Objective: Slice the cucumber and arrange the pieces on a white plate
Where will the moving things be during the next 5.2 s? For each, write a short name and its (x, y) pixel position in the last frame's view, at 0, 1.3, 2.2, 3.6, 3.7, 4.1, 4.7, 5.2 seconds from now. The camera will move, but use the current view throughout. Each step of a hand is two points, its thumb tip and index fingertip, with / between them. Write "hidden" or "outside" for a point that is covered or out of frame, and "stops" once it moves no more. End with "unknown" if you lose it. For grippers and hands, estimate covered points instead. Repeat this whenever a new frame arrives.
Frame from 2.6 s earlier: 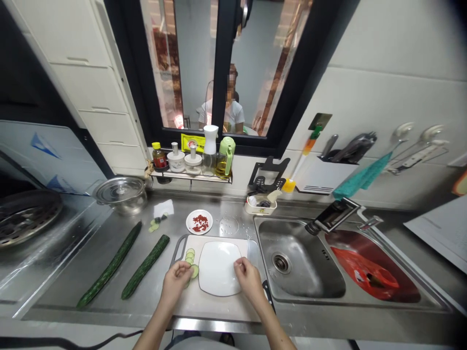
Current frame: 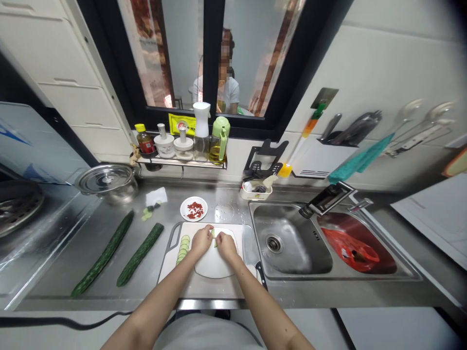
thin cucumber slice: hidden hidden hidden hidden hidden (180, 269) (179, 266) (188, 262)
left hand: (209, 235)/(214, 228) (212, 234)/(215, 231) (212, 234)/(214, 231) (203, 231)/(205, 227) (196, 233)/(197, 229) (175, 256)/(174, 254) (179, 267)/(175, 267) (187, 259)/(183, 262)
right hand: (220, 237)/(217, 240) (217, 243)/(216, 238) (217, 242)/(217, 238) (223, 241)/(223, 235) (226, 242)/(225, 237) (229, 246)/(227, 243) stops

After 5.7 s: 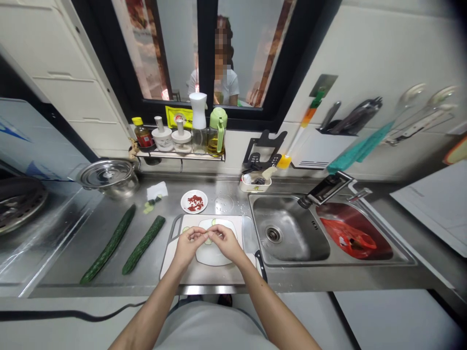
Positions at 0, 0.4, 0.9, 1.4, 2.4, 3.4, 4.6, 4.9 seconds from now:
thin cucumber slice: (207, 238) (211, 234) (208, 234) (208, 234) (213, 230) (215, 228) stops
left hand: (208, 233)/(204, 232) (202, 229)/(210, 236) (206, 232)/(207, 227) (209, 233)/(206, 221) (213, 230)/(209, 223) (210, 227)/(212, 225) (213, 232)/(217, 228) (212, 233)/(216, 229)
right hand: (209, 232)/(207, 232) (213, 228)/(212, 231) (211, 232)/(209, 235) (213, 232)/(211, 235) (217, 228)/(217, 231) (220, 224)/(218, 224) stops

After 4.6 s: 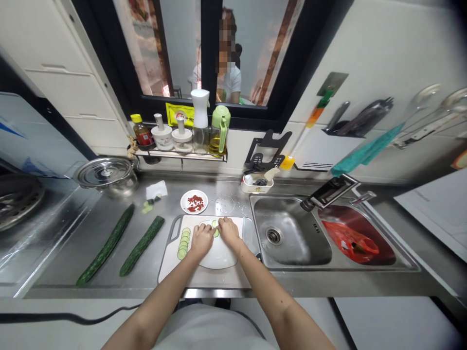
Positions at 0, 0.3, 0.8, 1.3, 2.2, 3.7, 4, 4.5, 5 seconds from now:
thin cucumber slice: (182, 255) (182, 255) (182, 255) (182, 255) hidden (194, 247) (205, 246) (208, 246) (208, 240)
left hand: (212, 234)/(217, 230) (212, 235)/(216, 231) (213, 234)/(217, 230) (213, 234)/(216, 231) (206, 231)/(211, 227) (192, 248)/(189, 247) (203, 247)/(202, 240) (205, 241)/(206, 239) (209, 243)/(208, 232)
right hand: (220, 225)/(219, 225) (221, 227)/(220, 228) (219, 228)/(219, 230) (219, 230)/(218, 231) (220, 230)/(219, 232) (221, 244)/(218, 243) (208, 241)/(206, 239) (210, 242)/(210, 243) (212, 243)/(211, 244)

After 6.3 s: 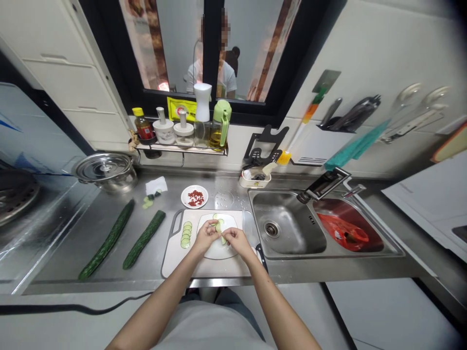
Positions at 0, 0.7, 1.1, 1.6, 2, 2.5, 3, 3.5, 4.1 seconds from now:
thin cucumber slice: (220, 233) (230, 232) stops
left hand: (223, 233)/(218, 222) (227, 234)/(231, 227) (228, 234)/(233, 232) (229, 233)/(232, 232) (229, 233)/(231, 230) (229, 232)/(231, 229) (229, 231)/(230, 229) (228, 230)/(230, 229) (219, 225)/(220, 223)
right hand: (224, 234)/(222, 236) (234, 237)/(233, 238) (235, 241)/(232, 241) (235, 242)/(232, 240) (234, 242)/(233, 240) (233, 241)/(232, 239) (234, 240)/(232, 239) (234, 240)/(233, 239) (241, 236)/(239, 233)

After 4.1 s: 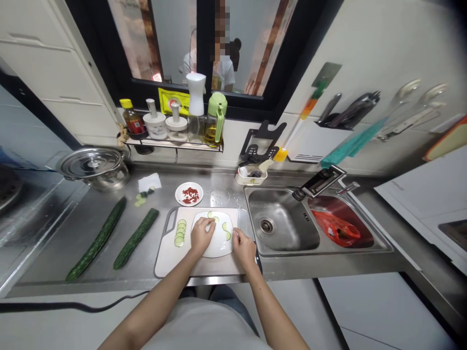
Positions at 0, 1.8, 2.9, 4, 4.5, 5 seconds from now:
thin cucumber slice: (179, 243) hidden (204, 239) (204, 241) (207, 242) (215, 240)
right hand: (236, 234)/(234, 231) (235, 235)/(231, 233) (208, 235)/(207, 238) (209, 247)/(209, 251) (211, 244)/(213, 250) (219, 235)/(221, 239)

